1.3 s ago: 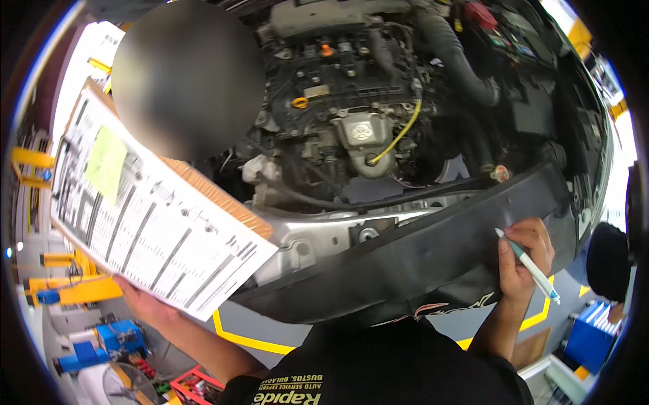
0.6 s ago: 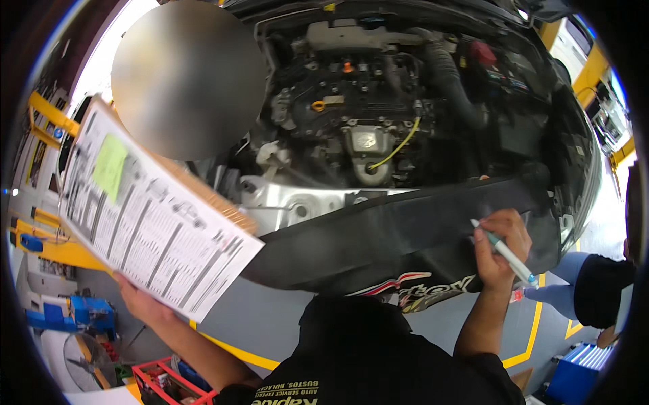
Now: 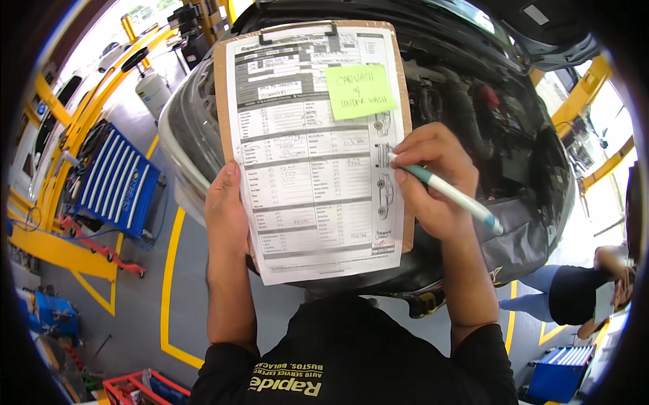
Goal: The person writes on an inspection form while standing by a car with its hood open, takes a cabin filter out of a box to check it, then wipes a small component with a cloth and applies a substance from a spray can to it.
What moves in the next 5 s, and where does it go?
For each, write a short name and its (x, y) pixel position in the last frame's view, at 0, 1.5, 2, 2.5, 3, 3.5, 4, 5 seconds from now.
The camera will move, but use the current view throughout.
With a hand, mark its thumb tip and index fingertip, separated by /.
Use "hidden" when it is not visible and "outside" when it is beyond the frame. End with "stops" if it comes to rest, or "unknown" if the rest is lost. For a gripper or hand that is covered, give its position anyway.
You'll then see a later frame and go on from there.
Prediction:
clipboard with inspection form: (314, 152) (278, 147) (153, 172) (120, 185) (169, 179) (195, 163) (147, 185) (264, 291)
white and teal pen: (446, 189) (488, 203) (481, 214) (474, 213) (471, 211) (473, 202) (350, 329) (260, 364)
left hand: (227, 159)/(255, 154) (189, 172)/(207, 159) (118, 179)/(131, 170) (120, 179)/(117, 169) (122, 182)/(134, 174) (128, 187)/(148, 175) (99, 216)/(111, 206) (210, 248)/(218, 264)
right hand: (403, 173)/(404, 162) (448, 178)/(460, 169) (454, 199)/(461, 193) (452, 200)/(459, 194) (453, 192)/(458, 188) (457, 178)/(459, 176) (354, 298)/(357, 293) (252, 348)/(255, 345)

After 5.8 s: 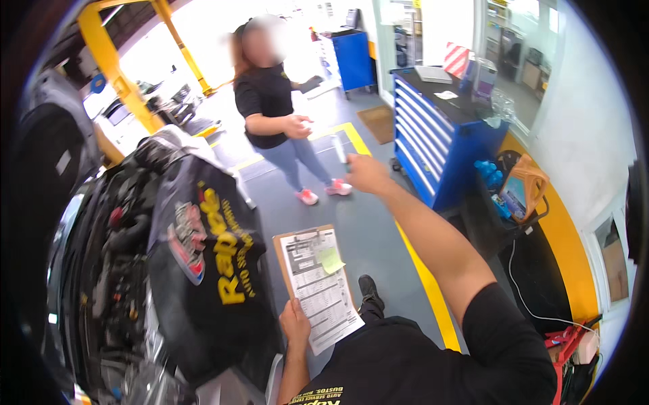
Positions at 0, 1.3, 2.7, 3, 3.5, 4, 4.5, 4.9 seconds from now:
clipboard with inspection form: (317, 287) (363, 79) (411, 62) stops
pleated cabin filter: (433, 74) (432, 80) (493, 91) (505, 106) (503, 95) (443, 75) (432, 69) (443, 77)
white and blue cabin filter box: (469, 73) (469, 73) (462, 64) (443, 56) (438, 60) (444, 63) (451, 69) (448, 63)
clear plastic bag: hidden hidden (440, 58) (427, 51) hidden hidden hidden (417, 42)
left hand: (296, 300)/(299, 305) (347, 75)/(349, 80) (466, 46)/(465, 46) (440, 43)/(438, 40) (430, 42)/(435, 40) (435, 38)/(441, 42) (436, 50)/(446, 50) (425, 46)/(449, 47)
right hand: (348, 177)/(349, 165) (441, 78)/(449, 75) (482, 100)/(502, 107) (498, 119)/(517, 128) (502, 66)/(517, 74) (445, 54)/(451, 52) (439, 58)/(443, 53) (444, 72)/(449, 58)

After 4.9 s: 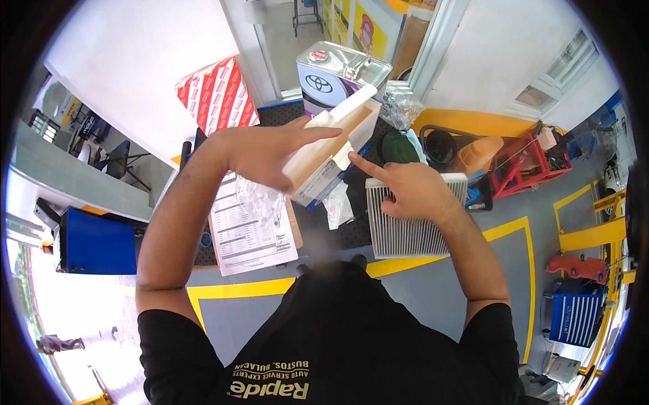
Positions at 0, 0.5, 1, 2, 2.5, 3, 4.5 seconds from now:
pleated cabin filter: (416, 218) (416, 108) (292, 108) (331, 50) (349, 70) (345, 72) (340, 83)
white and blue cabin filter box: (330, 150) (321, 152) (324, 156) (331, 166) (333, 162) (333, 162) (352, 168)
clear plastic bag: (260, 200) (260, 202) (268, 205) (268, 209) (277, 203) hidden hidden
left hand: (282, 186)/(339, 129) (283, 200)/(323, 122) (288, 173)/(311, 108) (285, 200)/(316, 128) (293, 162)/(287, 123) (273, 157)/(282, 139) (334, 158)/(271, 128)
right hand: (395, 201)/(354, 155) (485, 63)/(463, 36) (362, 53)/(340, 51) (403, 44)/(391, 25) (414, 54)/(403, 32) (409, 72)/(403, 50) (404, 60)/(400, 29)

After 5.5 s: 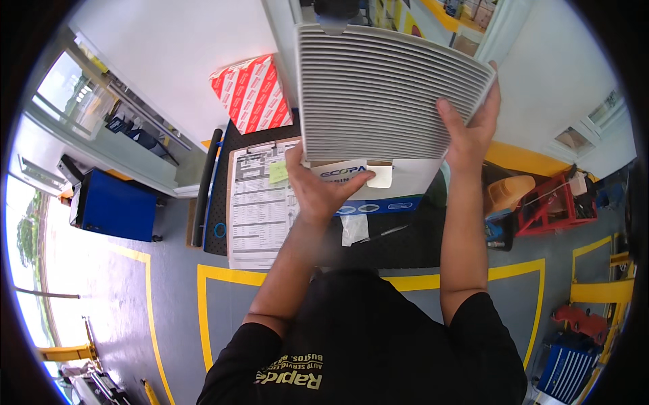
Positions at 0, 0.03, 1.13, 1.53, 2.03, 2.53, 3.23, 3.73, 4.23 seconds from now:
pleated cabin filter: (385, 96) (388, 97) (392, 94) (398, 91) (403, 94) (404, 97) (405, 113) (406, 131) (401, 135)
clear plastic bag: hidden hidden hidden (314, 167) (312, 174) (310, 180) (305, 164) (291, 138) (289, 143)
left hand: (369, 177)/(299, 143) (370, 178)/(300, 144) (354, 163)/(308, 143) (343, 168)/(320, 143) (333, 173)/(323, 151) (324, 169)/(322, 164) (329, 159)/(331, 122) (324, 139)/(298, 61) (319, 149)/(306, 83)
right hand: (437, 99)/(481, 64) (438, 99)/(482, 63) (453, 100)/(471, 76) (460, 91)/(465, 71) (463, 106)/(460, 89) (467, 113)/(458, 93) (468, 132)/(508, 90) (476, 158)/(505, 103) (468, 167)/(496, 116)

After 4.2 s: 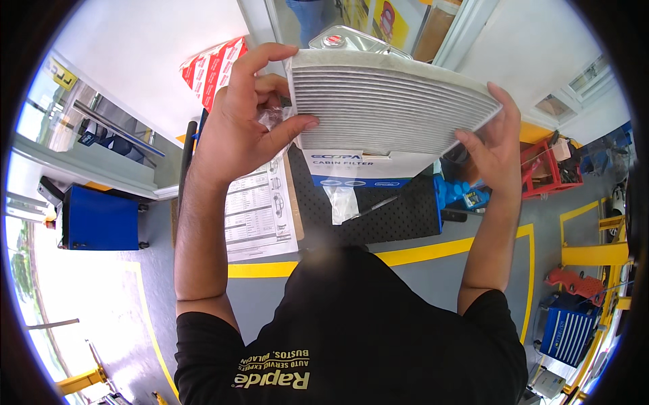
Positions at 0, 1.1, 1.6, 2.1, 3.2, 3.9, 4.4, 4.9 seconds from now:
pleated cabin filter: (387, 104) (378, 116) (379, 124) (373, 133) (375, 129) (369, 127) (345, 55) (332, 66)
white and blue cabin filter box: (365, 169) (365, 169) (365, 169) (368, 157) (367, 148) (366, 151) (336, 93) (325, 100)
clear plastic bag: (272, 119) (282, 150) (281, 152) (288, 159) hidden (296, 182) (201, 170) (311, 200)
left hand: (304, 123)/(286, 54) (298, 126)/(305, 85) (297, 124)/(305, 93) (306, 145)/(312, 124) (313, 156)/(315, 142) (306, 153)/(282, 104) (147, 164)/(142, 150) (295, 209)/(294, 197)
right hand: (458, 133)/(484, 81) (447, 129)/(452, 98) (453, 131)/(453, 109) (440, 144)/(436, 131) (428, 157)/(427, 147) (422, 153)/(438, 130) (350, 120)/(372, 111) (321, 222)/(325, 185)

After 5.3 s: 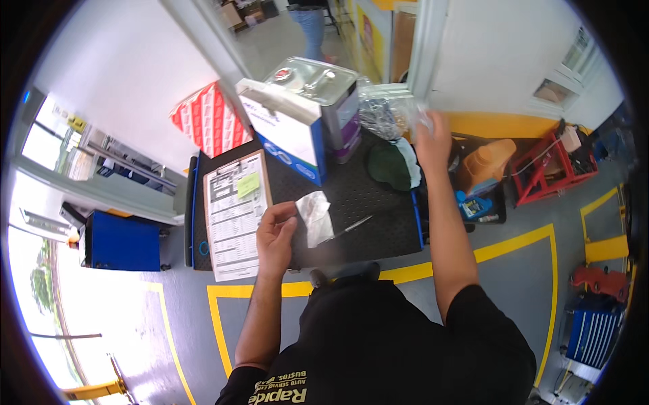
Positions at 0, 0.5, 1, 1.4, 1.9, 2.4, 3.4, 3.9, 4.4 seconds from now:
clear plastic bag: (421, 124) (442, 137) (432, 199) (376, 189) (459, 209) (419, 196) (391, 212) (403, 195) (314, 174)
clear plastic bag: (385, 109) (412, 129) (382, 220) (321, 203) (311, 209) (329, 219) (324, 210) (313, 207) (299, 204)
crumpled white tissue: (315, 217) (315, 217) (316, 208) (334, 213) (318, 203) (313, 212) (335, 226) (343, 231) (313, 209)
left hand: (298, 219)/(296, 206) (301, 253)/(297, 241) (321, 227)/(322, 216) (340, 222)/(349, 210) (338, 217)/(338, 190) (329, 246)/(343, 226) (366, 229)/(382, 205) (322, 210)/(332, 176) (212, 121)/(205, 114)
right hand: (415, 120)/(423, 114) (449, 134)/(449, 126) (432, 210)/(430, 192) (378, 214)/(379, 189) (464, 218)/(473, 204) (399, 224)/(418, 206) (384, 238)/(379, 229) (392, 203)/(397, 183) (317, 166)/(343, 159)

